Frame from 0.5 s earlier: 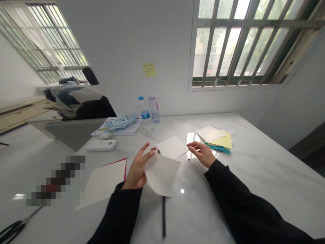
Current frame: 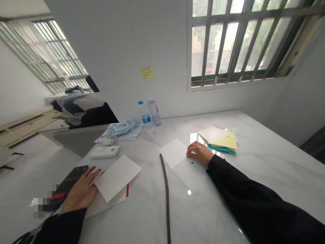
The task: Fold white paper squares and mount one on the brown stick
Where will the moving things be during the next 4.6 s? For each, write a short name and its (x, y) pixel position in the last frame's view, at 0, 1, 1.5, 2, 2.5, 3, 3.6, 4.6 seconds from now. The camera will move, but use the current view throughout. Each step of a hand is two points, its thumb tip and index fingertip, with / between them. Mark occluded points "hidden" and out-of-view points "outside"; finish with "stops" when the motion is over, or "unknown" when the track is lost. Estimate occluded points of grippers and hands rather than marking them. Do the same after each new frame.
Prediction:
white paper square: (117, 178) (134, 171) stops
white paper square: (174, 152) (172, 160) (182, 164) (184, 166) (188, 152) (184, 157) (183, 163) (183, 164)
left hand: (95, 161)/(97, 158) (174, 150)/(169, 144) (179, 154)/(176, 149) (182, 158)/(180, 152) (176, 151)/(178, 148) (168, 146)/(183, 146) (177, 151)/(180, 149) (175, 152)/(180, 155)
right hand: (187, 155)/(187, 156) (193, 163)/(190, 163) (200, 147)/(194, 152) (192, 159)/(189, 157) (196, 154)/(195, 151) (191, 159)/(192, 161) (192, 164)/(187, 161) (196, 153)/(187, 150)

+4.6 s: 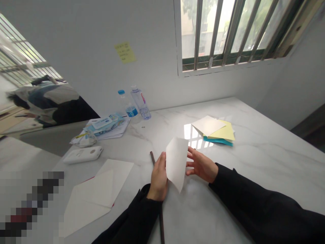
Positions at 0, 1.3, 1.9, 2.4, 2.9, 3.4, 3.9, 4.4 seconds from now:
white paper square: (177, 162) (186, 154) (184, 160) (185, 162) (181, 161) (182, 162) (182, 159) (182, 164)
left hand: (166, 151)/(172, 153) (167, 154)/(166, 141) (164, 150)/(167, 141) (177, 157)/(169, 142) (175, 153)/(165, 145) (177, 155)/(171, 146) (179, 157)/(173, 147) (176, 156)/(174, 146)
right hand: (190, 151)/(180, 148) (189, 154)/(186, 149) (185, 162)/(182, 153) (183, 165)/(181, 152) (187, 162)/(187, 138) (191, 149)/(184, 139) (187, 154)/(183, 153) (183, 170)/(179, 152)

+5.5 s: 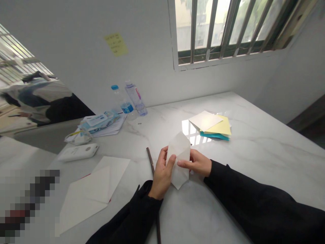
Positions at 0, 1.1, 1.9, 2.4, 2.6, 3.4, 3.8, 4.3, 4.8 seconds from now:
white paper square: (179, 159) (179, 160) (180, 160) (181, 161) (185, 153) (186, 155) (186, 155) (186, 153) (186, 151)
left hand: (176, 154)/(174, 147) (178, 154)/(177, 149) (178, 153)/(177, 147) (176, 152)/(177, 148) (174, 154)/(173, 142) (182, 169)/(190, 165) (183, 170)/(190, 167) (186, 167)/(189, 166) (185, 165)/(186, 166)
right hand: (177, 163)/(174, 158) (177, 166)/(174, 158) (177, 166)/(175, 163) (178, 160)/(177, 158) (183, 147)/(182, 147) (182, 153)/(179, 151) stops

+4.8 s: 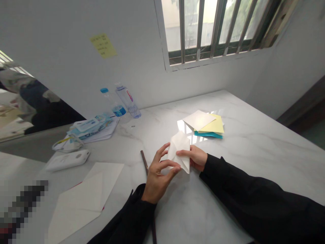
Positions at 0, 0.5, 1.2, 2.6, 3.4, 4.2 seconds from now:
left hand: (179, 167)/(180, 168) (180, 174)/(185, 170) (179, 170)/(177, 171) (174, 160)/(173, 163) (172, 158)/(169, 161) (172, 158)/(169, 162)
right hand: (176, 154)/(172, 151) (176, 151)/(174, 150) (176, 153)/(174, 151) (172, 160)/(171, 161) (175, 153)/(173, 158) (175, 163)/(176, 166)

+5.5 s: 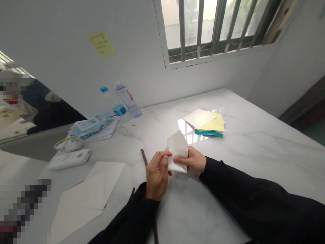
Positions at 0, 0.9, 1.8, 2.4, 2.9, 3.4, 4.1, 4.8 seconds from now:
white paper square: (178, 152) (178, 149) (177, 151) (175, 151) (176, 150) (177, 147) (175, 146) (176, 144)
left hand: (167, 156)/(172, 157) (172, 158)/(171, 155) (172, 157)/(170, 155) (171, 157)/(169, 156) (171, 157)/(170, 154) (177, 164)/(174, 151) (175, 163)/(172, 152) (175, 160)/(174, 155)
right hand: (172, 160)/(173, 163) (174, 156)/(173, 155) (175, 154)/(175, 155) (174, 154)/(172, 154) (177, 161)/(172, 155) (176, 156)/(177, 156) (176, 156)/(174, 149) (176, 147)/(175, 155)

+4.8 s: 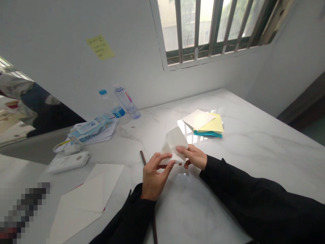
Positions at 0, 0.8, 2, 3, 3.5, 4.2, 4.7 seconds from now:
left hand: (174, 162)/(173, 157) (174, 162)/(173, 157) (167, 158)/(170, 152) (161, 154)/(157, 154) (168, 161)/(169, 156) (170, 158)/(166, 156) (173, 159)/(164, 150)
right hand: (175, 149)/(174, 156) (176, 160)/(174, 160) (174, 155)/(177, 158) (172, 161)/(177, 163) (174, 160)/(178, 163) (171, 159)/(177, 164) (171, 160)/(174, 164)

